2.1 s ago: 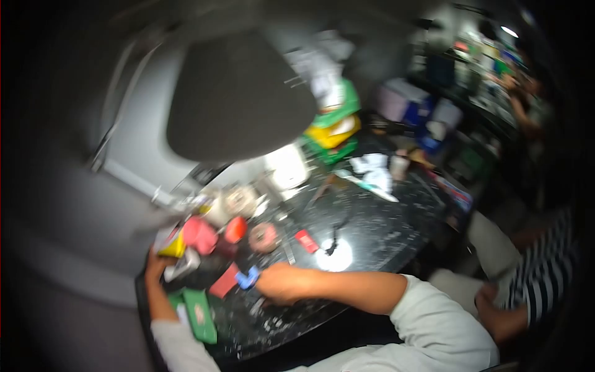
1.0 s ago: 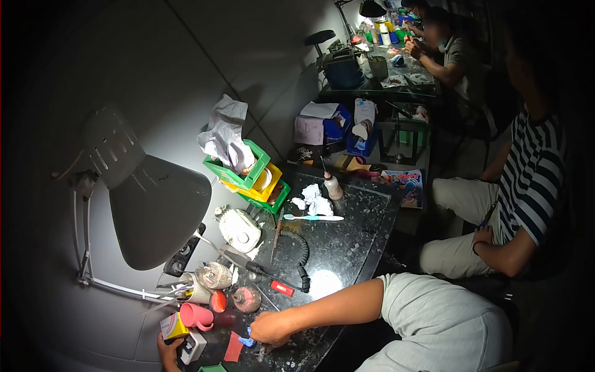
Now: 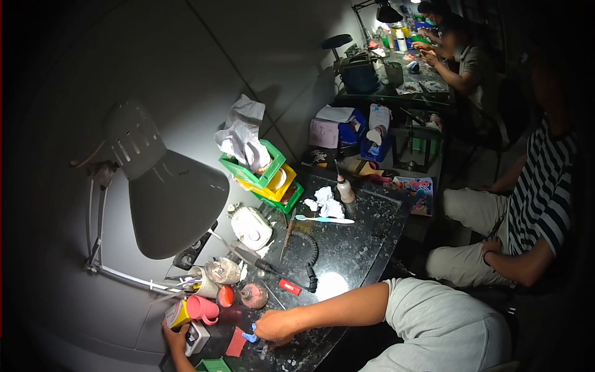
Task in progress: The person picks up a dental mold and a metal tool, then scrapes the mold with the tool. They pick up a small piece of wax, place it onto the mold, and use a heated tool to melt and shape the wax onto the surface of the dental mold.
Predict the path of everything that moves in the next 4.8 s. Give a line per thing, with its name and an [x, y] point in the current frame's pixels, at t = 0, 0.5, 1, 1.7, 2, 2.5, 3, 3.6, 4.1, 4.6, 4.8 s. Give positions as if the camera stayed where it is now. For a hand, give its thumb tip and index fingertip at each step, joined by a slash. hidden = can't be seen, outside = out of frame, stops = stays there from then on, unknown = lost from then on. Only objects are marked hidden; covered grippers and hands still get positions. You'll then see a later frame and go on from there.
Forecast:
flat-handled metal scalpel: hidden [265, 351] [266, 352] [264, 350] [262, 351] [263, 353] [270, 350] [268, 327] [260, 324] [245, 314] [246, 321]
left hand: [187, 325]/[164, 314] [188, 323]/[163, 315] [187, 322]/[163, 313] [187, 323]/[163, 312] [187, 323]/[164, 312] [183, 332]/[159, 321] [205, 330]/[199, 327] [244, 333]/[227, 324] [254, 334]/[239, 327] [254, 332]/[233, 313] [257, 331]/[233, 310]
right hand: [275, 346]/[270, 332] [274, 347]/[272, 332] [273, 348]/[271, 333] [275, 343]/[270, 331] [273, 342]/[269, 330] [273, 340]/[270, 332] [275, 344]/[274, 332] [272, 324]/[265, 322] [263, 321]/[258, 318] [256, 313]/[251, 304] [256, 320]/[260, 314]

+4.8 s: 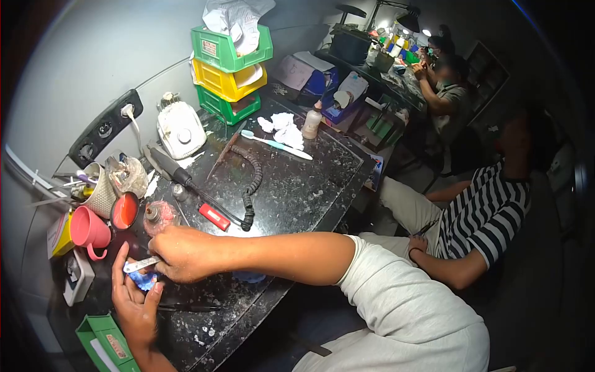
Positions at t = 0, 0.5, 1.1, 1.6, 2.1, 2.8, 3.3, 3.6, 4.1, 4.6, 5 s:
blue horseshoe-shaped dental mold: [142, 276] [137, 280] [124, 276] [134, 281] [132, 283] [122, 279] [112, 284] [118, 280] [115, 282] [119, 280] [118, 278]
flat-handled metal scalpel: [145, 263] [145, 263] [163, 254] [169, 252] [171, 260] [165, 272] [164, 275] [166, 271] [172, 278] [175, 278] [177, 272]
left hand: [163, 284]/[128, 241] [145, 276]/[142, 249] [120, 273]/[126, 250] [117, 273]/[133, 251] [119, 273]/[135, 257] [125, 290]/[128, 250] [109, 294]/[120, 250] [113, 292]/[125, 252] [112, 294]/[122, 252] [110, 293]/[128, 255] [112, 287]/[128, 254]
right hand: [159, 263]/[166, 255] [160, 261]/[155, 252] [136, 251]/[146, 261] [136, 257]/[143, 262] [141, 272]/[143, 266] [144, 277]/[130, 270] [143, 274]/[127, 272] [147, 274]/[129, 275] [148, 276]/[129, 276] [152, 275]/[133, 278] [151, 270]/[134, 273]

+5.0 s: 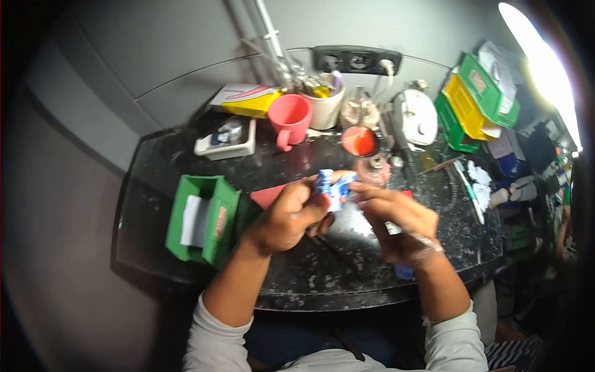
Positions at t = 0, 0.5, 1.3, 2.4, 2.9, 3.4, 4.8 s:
blue horseshoe-shaped dental mold: [335, 189] [334, 190] [335, 190] [334, 186] [327, 181] [337, 186] [344, 203]
flat-handled metal scalpel: [407, 232] [407, 218] [405, 208] [404, 197] [423, 192] [430, 196] [413, 209]
small pink and white wax piece: [342, 199] [340, 202] [344, 195] [344, 192] [340, 190] [350, 184] [379, 188]
left hand: [330, 192]/[349, 177] [339, 205]/[349, 162] [339, 206]/[347, 162] [335, 202]/[345, 160] [312, 179]/[341, 159] [348, 201]/[341, 151] [353, 221]/[355, 175]
right hand: [372, 209]/[367, 201] [367, 208]/[366, 199] [371, 206]/[368, 197] [377, 200]/[370, 193] [413, 193]/[405, 189] [404, 182]/[392, 168] [381, 196]/[378, 185]

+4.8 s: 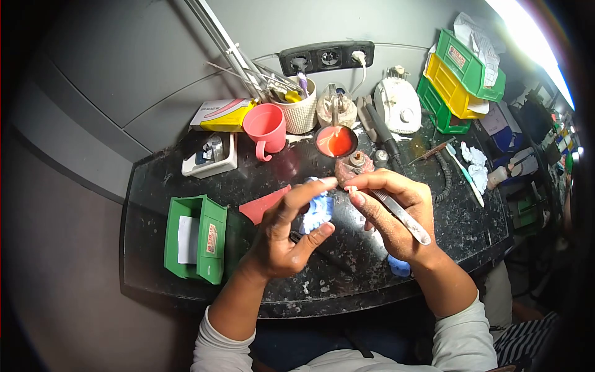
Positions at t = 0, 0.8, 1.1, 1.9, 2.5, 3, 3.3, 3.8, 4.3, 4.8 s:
blue horseshoe-shaped dental mold: [317, 209] [318, 209] [322, 213] [324, 211] [327, 217] [328, 219] [325, 215] [307, 195] [303, 189] [307, 205]
flat-handled metal scalpel: [392, 206] [390, 206] [391, 207] [389, 213] [381, 221] [379, 223] [379, 221] [388, 209] [393, 221] [381, 235]
small pink and white wax piece: [351, 190] [348, 191] [350, 190] [345, 195] [339, 200] [341, 203] hidden hidden hidden [304, 207]
left hand: [331, 227]/[323, 180] [333, 225]/[338, 190] [334, 229]/[339, 192] [337, 232]/[314, 167] [339, 232]/[318, 179] [331, 225]/[327, 180] [338, 231]/[325, 175] [306, 201]/[314, 160] [280, 178]/[310, 164] [289, 189]/[320, 181]
right hand: [355, 197]/[351, 187] [352, 197]/[348, 190] [353, 196]/[349, 190] [350, 198]/[346, 187] [346, 207]/[345, 196] [347, 209]/[348, 199] [343, 212]/[344, 199] [355, 196]/[350, 177] [352, 207]/[345, 184] [338, 229]/[337, 208]

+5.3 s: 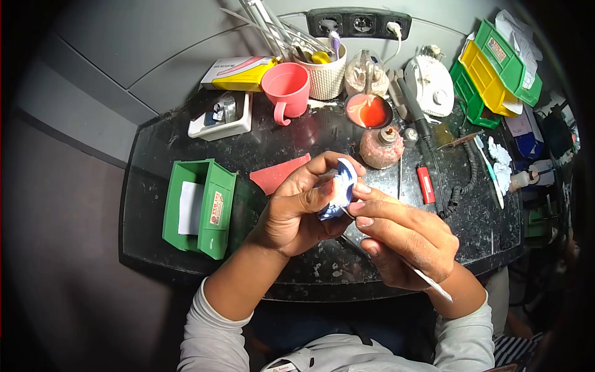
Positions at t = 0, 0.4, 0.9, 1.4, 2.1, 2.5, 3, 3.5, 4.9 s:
blue horseshoe-shaped dental mold: [340, 191] [340, 191] [340, 194] [338, 197] [335, 201] [333, 203] stops
flat-handled metal scalpel: [402, 259] [400, 259] [404, 262] [405, 264] [404, 266] [399, 269] [395, 272] [394, 270] [406, 267]
small pink and white wax piece: [336, 191] [337, 191] [337, 193] [337, 196] [335, 197] [333, 198] [330, 202] [327, 203] [327, 206]
left hand: [326, 181]/[350, 160] [326, 186]/[348, 159] [326, 177]/[352, 162] [318, 179]/[356, 172] [318, 177]/[351, 176] [314, 179]/[348, 174] [311, 182]/[346, 174] [309, 180]/[347, 175] [304, 182]/[342, 172]
right hand: [358, 233]/[360, 216] [356, 231]/[362, 214] [360, 232]/[364, 217] [360, 233]/[365, 218] [361, 239]/[363, 218] [360, 235]/[360, 221] [359, 239]/[360, 224] [366, 246]/[363, 219] [360, 237]/[361, 217]

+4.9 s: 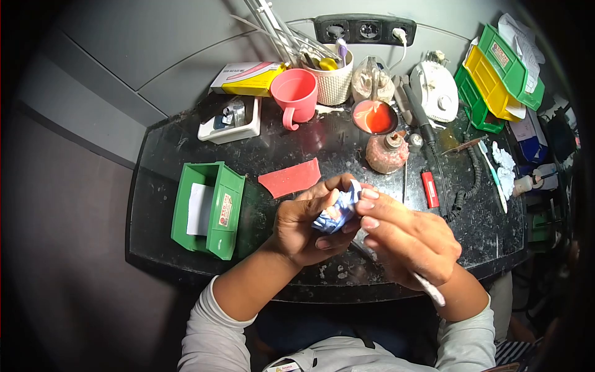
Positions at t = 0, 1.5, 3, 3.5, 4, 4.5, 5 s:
blue horseshoe-shaped dental mold: [338, 209] [329, 194] [291, 118] [282, 122] [285, 126] [289, 120] [285, 118]
flat-handled metal scalpel: [407, 268] [387, 234] [492, 168] [473, 151] [467, 148] [462, 152] [461, 156]
left hand: [311, 185]/[347, 176] [335, 161]/[350, 173] [293, 123]/[275, 105] [295, 125]/[266, 111] [303, 131]/[271, 116] [291, 125]/[268, 106] [281, 124]/[267, 108]
right hand: [365, 239]/[365, 220] [358, 224]/[352, 191] [506, 129]/[503, 94] [476, 116]/[475, 94] [466, 113]/[469, 94] [461, 116]/[462, 93] [458, 117]/[458, 93]

